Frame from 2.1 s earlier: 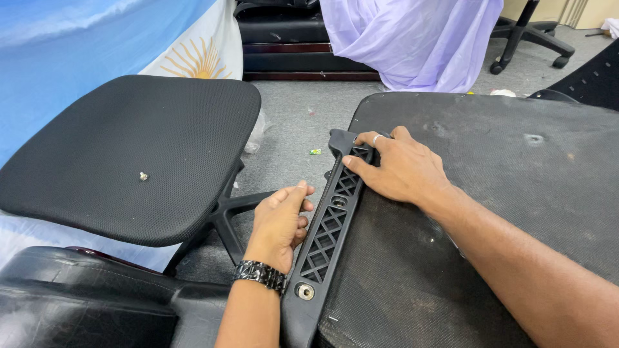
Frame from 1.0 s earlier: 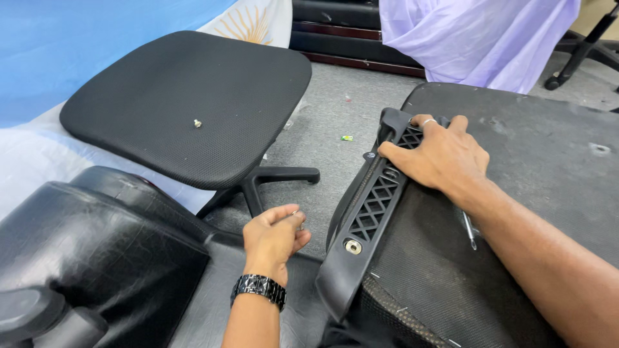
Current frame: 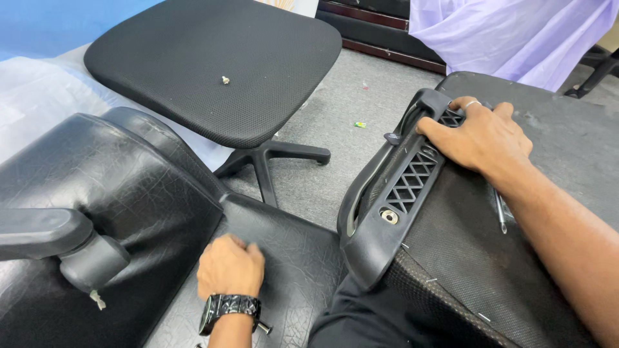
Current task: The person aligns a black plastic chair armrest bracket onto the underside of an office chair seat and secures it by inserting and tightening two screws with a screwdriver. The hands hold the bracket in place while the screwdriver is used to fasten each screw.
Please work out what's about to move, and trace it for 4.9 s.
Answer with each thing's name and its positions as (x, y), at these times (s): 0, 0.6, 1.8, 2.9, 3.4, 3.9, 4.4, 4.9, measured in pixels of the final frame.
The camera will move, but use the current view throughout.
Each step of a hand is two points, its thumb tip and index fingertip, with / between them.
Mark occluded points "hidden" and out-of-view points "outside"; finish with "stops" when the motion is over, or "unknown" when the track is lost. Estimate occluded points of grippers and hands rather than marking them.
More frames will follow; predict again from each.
black plastic lattice armrest bracket: (423, 161) (430, 158) (393, 106) (307, 184) (296, 189) (287, 202) (286, 188) (300, 198)
black-handled screwdriver: (496, 193) (498, 200) (493, 189) (504, 183) stops
left hand: (254, 245)/(242, 247) (410, 239)/(372, 182) (370, 163)/(354, 144) (309, 193)/(306, 193) (292, 189)/(281, 192) (268, 186)/(267, 187) (339, 217)/(321, 211) (305, 213)/(297, 210)
right hand: (422, 127)/(458, 107) (426, 130)/(463, 109) (442, 122)/(468, 95) stops

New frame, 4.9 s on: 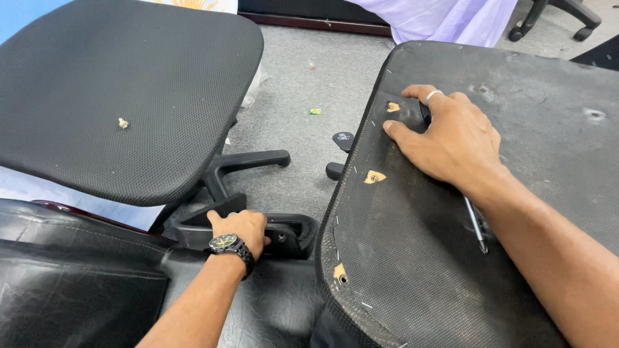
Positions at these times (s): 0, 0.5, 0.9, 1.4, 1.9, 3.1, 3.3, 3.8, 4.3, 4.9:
black plastic lattice armrest bracket: (253, 230) (242, 227) (241, 226) (237, 225) (207, 217) stops
black-handled screwdriver: (461, 190) (461, 191) (460, 193) (459, 194) (455, 199) (428, 170) (428, 173) (431, 173) (427, 173) (433, 170)
left hand: (266, 241)/(257, 237) (252, 241)/(243, 228) (253, 250)/(243, 227) (261, 240)/(250, 224) (375, 149)/(361, 138) (367, 148)/(334, 167) (365, 151)/(331, 168) (364, 150)/(337, 167) (369, 150)/(359, 123) (311, 153)/(292, 152)
right hand: (391, 128)/(413, 92) (389, 129)/(409, 92) (389, 129)/(409, 93) (388, 130)/(410, 95) (388, 136)/(411, 100) (439, 123)/(436, 98) (433, 123)/(428, 97) (437, 122)/(431, 95) (433, 121)/(428, 95) (439, 118)/(434, 92)

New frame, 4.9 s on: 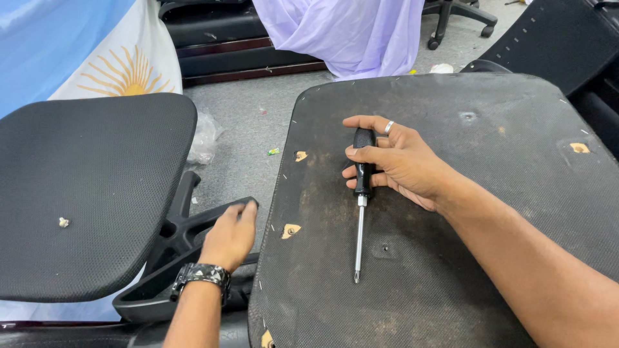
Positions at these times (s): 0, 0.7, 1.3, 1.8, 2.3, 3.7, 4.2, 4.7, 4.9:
black plastic lattice armrest bracket: (164, 290) (184, 277) (194, 280) (210, 291) (207, 288) (212, 243) (226, 215) (274, 238) (278, 240)
black-handled screwdriver: (362, 199) (364, 196) (368, 196) (367, 194) (368, 193) (370, 194) (373, 196) stops
left hand: (255, 202)/(241, 203) (245, 303)/(208, 292) (223, 311)/(191, 293) (249, 296)/(227, 282) (222, 288)/(186, 282) (247, 289)/(247, 296) (259, 308)/(251, 314) (298, 321)/(264, 329) (290, 320)/(259, 326)
right hand: (350, 153)/(346, 126) (354, 148)/(349, 122) (358, 149)/(354, 120) (358, 148)/(354, 120) (358, 149)/(354, 121) (360, 149)/(357, 124) (364, 152)/(359, 127) stops

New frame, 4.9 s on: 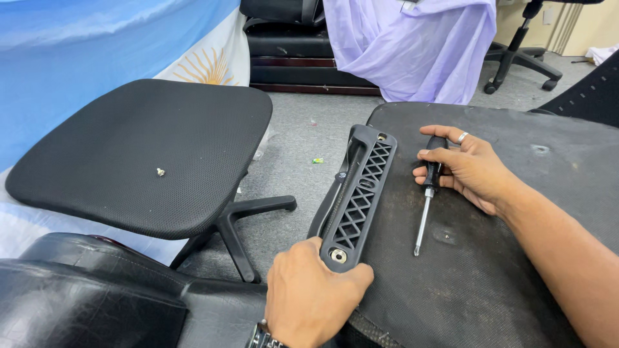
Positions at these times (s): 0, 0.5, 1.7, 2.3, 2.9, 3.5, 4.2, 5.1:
black plastic lattice armrest bracket: (365, 188) (367, 182) (362, 180) (363, 181) (366, 179) (365, 180) (364, 180) (353, 175)
left hand: (356, 264)/(326, 269) (348, 256)/(323, 262) (354, 248)/(314, 231) (366, 235)/(317, 226) (396, 185)/(351, 150) (393, 186)/(355, 149) (392, 187)/(353, 149) (367, 192)/(336, 191)

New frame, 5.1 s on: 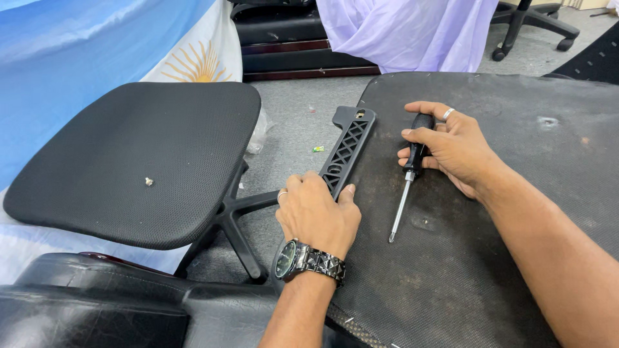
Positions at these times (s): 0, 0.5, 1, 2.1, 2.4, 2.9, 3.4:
black plastic lattice armrest bracket: (335, 171) (342, 175) (343, 179) stops
black-handled screwdriver: (410, 175) (407, 174) (408, 174) (435, 191) stops
left hand: (350, 188)/(319, 189) (358, 191)/(327, 185) (364, 197)/(331, 195) (307, 264)/(296, 268) (340, 275)/(297, 270) (343, 285)/(302, 273) (342, 291)/(300, 276)
right hand: (407, 133)/(406, 111) (405, 132)/(406, 111) (405, 133)/(404, 112) (382, 169)/(384, 134) (380, 167)/(383, 133) (383, 162)/(385, 129) (382, 160)/(384, 129)

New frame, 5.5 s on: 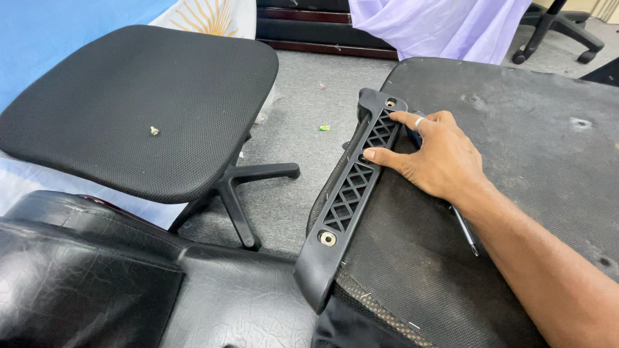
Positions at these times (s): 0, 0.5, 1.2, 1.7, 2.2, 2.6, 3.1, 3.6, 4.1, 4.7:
small silver screw: hidden hidden hidden hidden (254, 236) (276, 210) (269, 190) (282, 185) (319, 226) (328, 220)

